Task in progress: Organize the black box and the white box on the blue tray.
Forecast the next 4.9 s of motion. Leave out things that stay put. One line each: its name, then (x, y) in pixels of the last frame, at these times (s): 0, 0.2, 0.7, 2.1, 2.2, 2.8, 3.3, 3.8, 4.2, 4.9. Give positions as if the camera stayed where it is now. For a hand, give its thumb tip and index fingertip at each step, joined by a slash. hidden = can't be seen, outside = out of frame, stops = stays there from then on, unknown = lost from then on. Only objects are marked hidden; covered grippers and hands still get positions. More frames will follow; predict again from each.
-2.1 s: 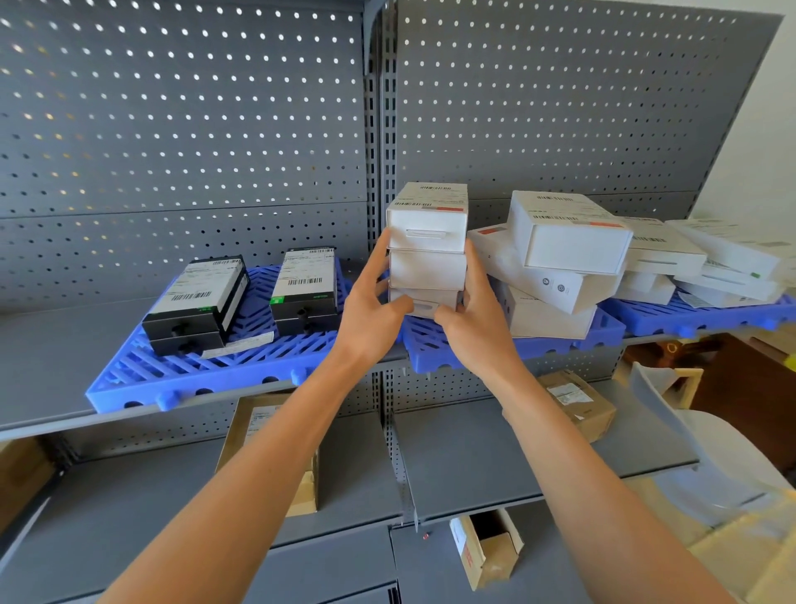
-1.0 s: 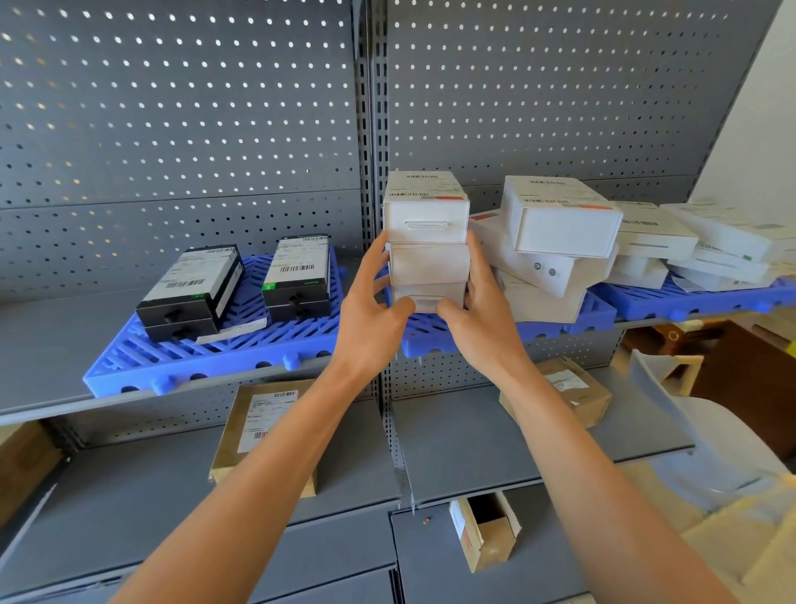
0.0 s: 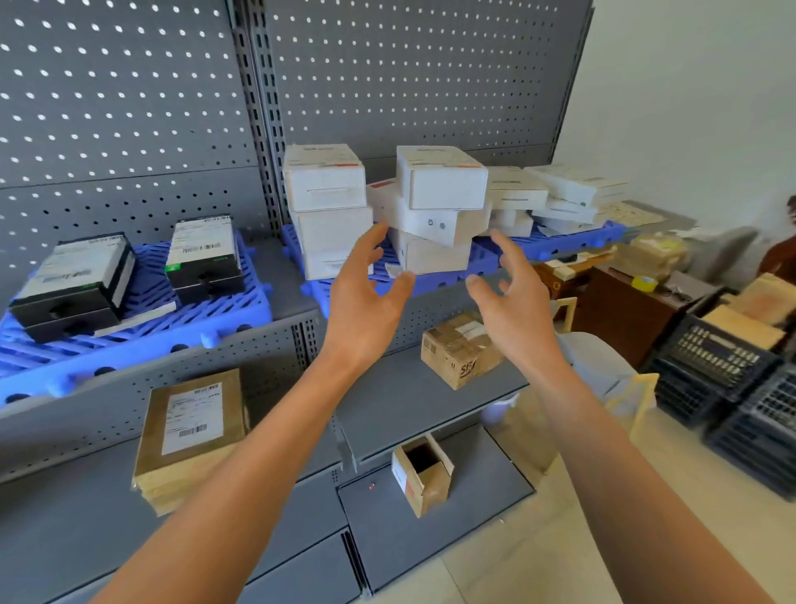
stack of thick white boxes: (435, 208) (435, 208) (437, 206) (429, 209) (428, 209) (426, 208) (425, 209) (424, 208) (427, 207) (444, 194)
left hand: (405, 269)/(384, 223) (436, 246)/(400, 193) (465, 217)/(415, 177) (409, 228)/(406, 173) (408, 228)/(407, 173) (415, 242)/(407, 189) (421, 254)/(409, 191) (428, 254)/(401, 187) (432, 253)/(397, 188) (443, 238)/(427, 172)
right hand: (476, 273)/(498, 229) (489, 253)/(508, 212) (475, 209)/(487, 177) (473, 198)/(462, 177) (471, 198)/(460, 178) (462, 230)/(459, 192) (458, 236)/(467, 195) (457, 236)/(466, 195) (457, 244)/(482, 185) (478, 230)/(465, 174)

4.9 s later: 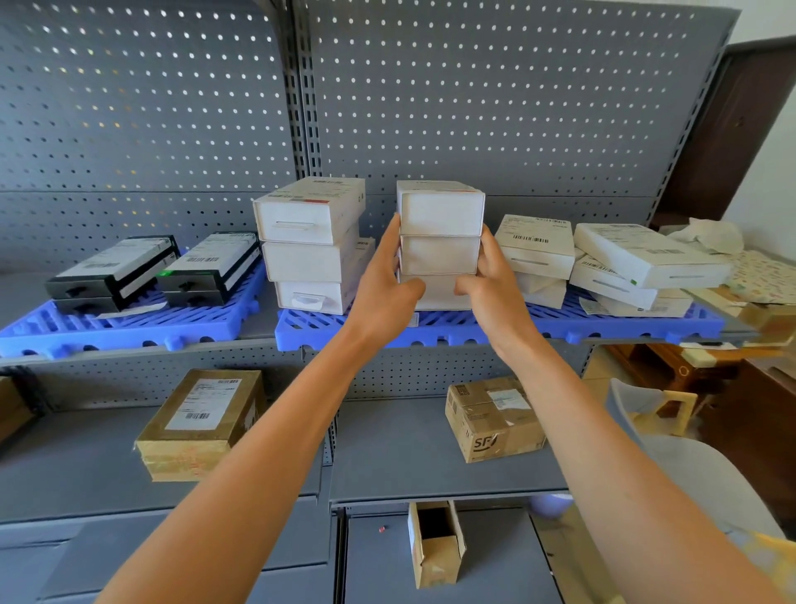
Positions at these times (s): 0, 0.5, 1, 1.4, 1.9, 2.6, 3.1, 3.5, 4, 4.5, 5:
stack of thick white boxes with handles: (311, 244) (311, 244) (311, 244) (311, 244) (311, 244) (311, 244) (312, 243) (312, 244) (314, 242) (313, 241) (332, 235)
left hand: (410, 293)/(408, 219) (423, 307)/(410, 225) (425, 299)/(400, 228) (424, 295)/(398, 228) (389, 295)/(385, 266) (254, 251)/(238, 221) (265, 253)/(261, 219) (270, 260)/(272, 223) (267, 257)/(280, 218) (275, 279)/(282, 221) (297, 268)/(301, 211)
right hand: (460, 291)/(458, 225) (458, 301)/(474, 235) (459, 290)/(479, 231) (455, 298)/(481, 239) (438, 320)/(444, 271) (320, 275)/(346, 218) (320, 269)/(332, 213) (324, 291)/(334, 225) (320, 294)/(332, 225) (320, 302)/(339, 234) (350, 280)/(330, 221)

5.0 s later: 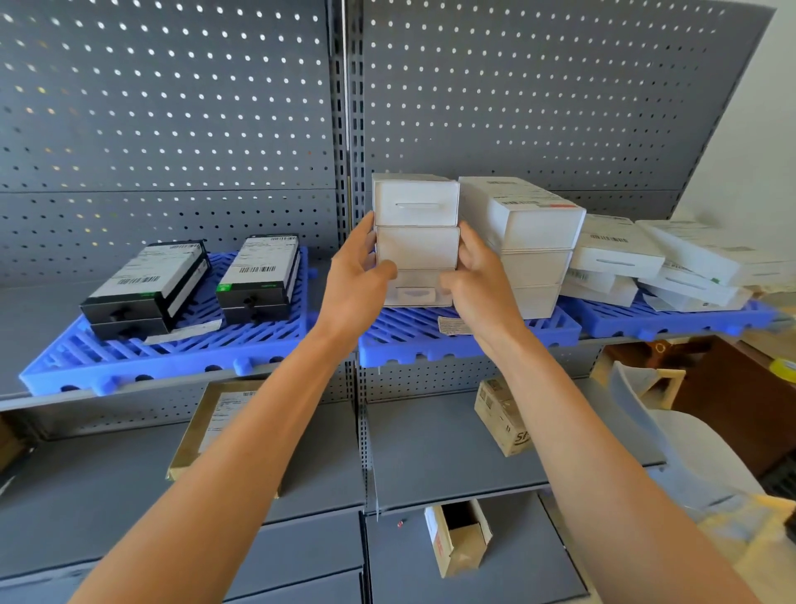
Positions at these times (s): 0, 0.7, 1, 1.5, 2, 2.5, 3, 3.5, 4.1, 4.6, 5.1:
left hand: (389, 279)/(382, 215) (399, 302)/(391, 231) (405, 298)/(379, 234) (414, 320)/(389, 269) (583, 335)/(578, 293) (747, 313)/(733, 270) (728, 299)/(705, 248) (751, 286)/(709, 240) (741, 271)/(703, 244) (718, 265)/(700, 245) (719, 276)/(703, 243)
right hand: (451, 290)/(430, 228) (441, 310)/(454, 240) (448, 304)/(460, 236) (472, 322)/(461, 270) (663, 341)/(661, 297) outside (736, 308)/outside (742, 300)/outside (756, 300)/outside (752, 291)/(776, 246) (750, 280)/(762, 239)

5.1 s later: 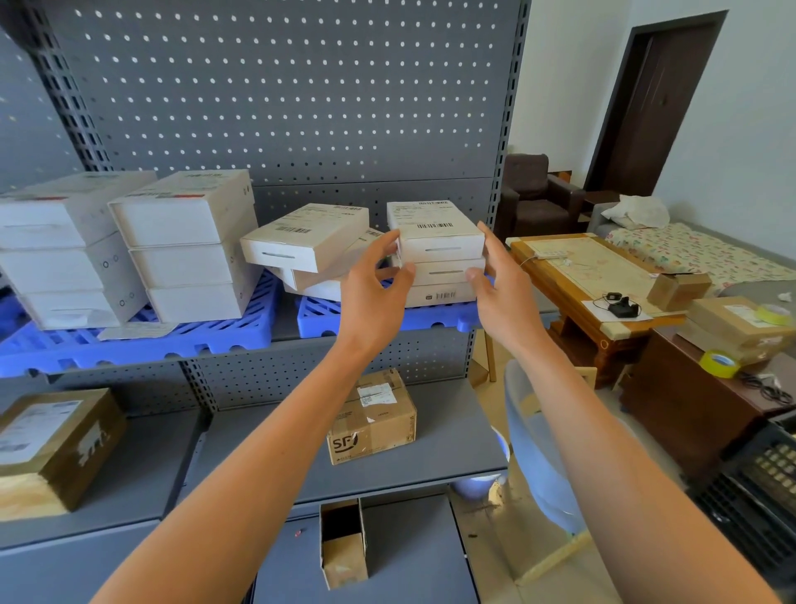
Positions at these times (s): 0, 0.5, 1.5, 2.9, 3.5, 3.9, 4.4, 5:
left hand: (407, 265)/(396, 229) (405, 285)/(391, 233) (414, 280)/(412, 231) (327, 282)/(346, 265) (244, 319)/(256, 274) (272, 306)/(263, 259) (295, 304)/(273, 243) (297, 289)/(284, 237)
right hand: (473, 268)/(484, 223) (465, 274)/(467, 241) (472, 287)/(462, 241) (404, 287)/(404, 258) (281, 286)/(327, 218) (317, 277)/(343, 216) (344, 272)/(361, 215) (336, 285)/(352, 210)

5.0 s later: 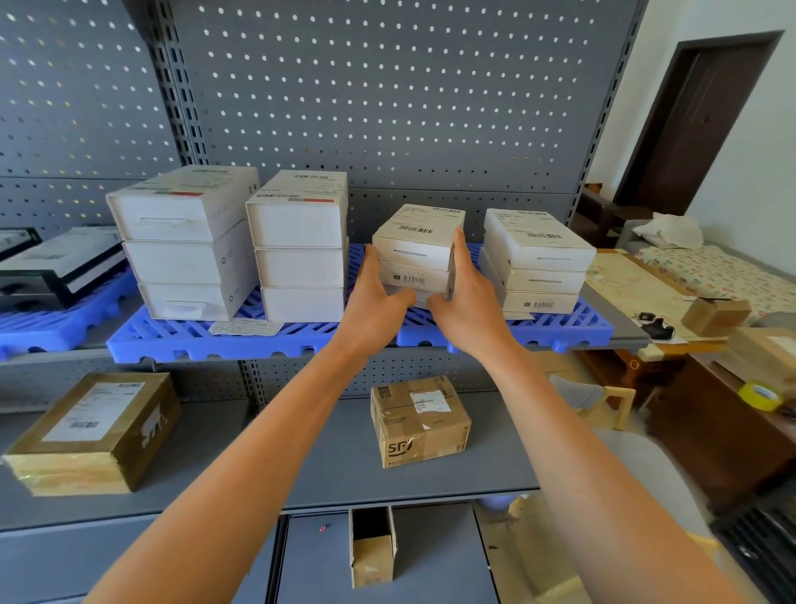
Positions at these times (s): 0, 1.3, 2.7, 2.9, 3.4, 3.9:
stack of flat white boxes: (417, 254) (425, 254) (451, 255) stops
left hand: (405, 299)/(393, 245) (397, 290)/(398, 241) (438, 305)/(431, 253) (440, 305)/(429, 255) (445, 305)/(433, 256) (435, 306)/(427, 251)
right hand: (435, 297)/(462, 224) (431, 308)/(456, 245) (470, 312)/(473, 250) (470, 313)/(477, 253) (472, 315)/(473, 254) (488, 312)/(488, 254)

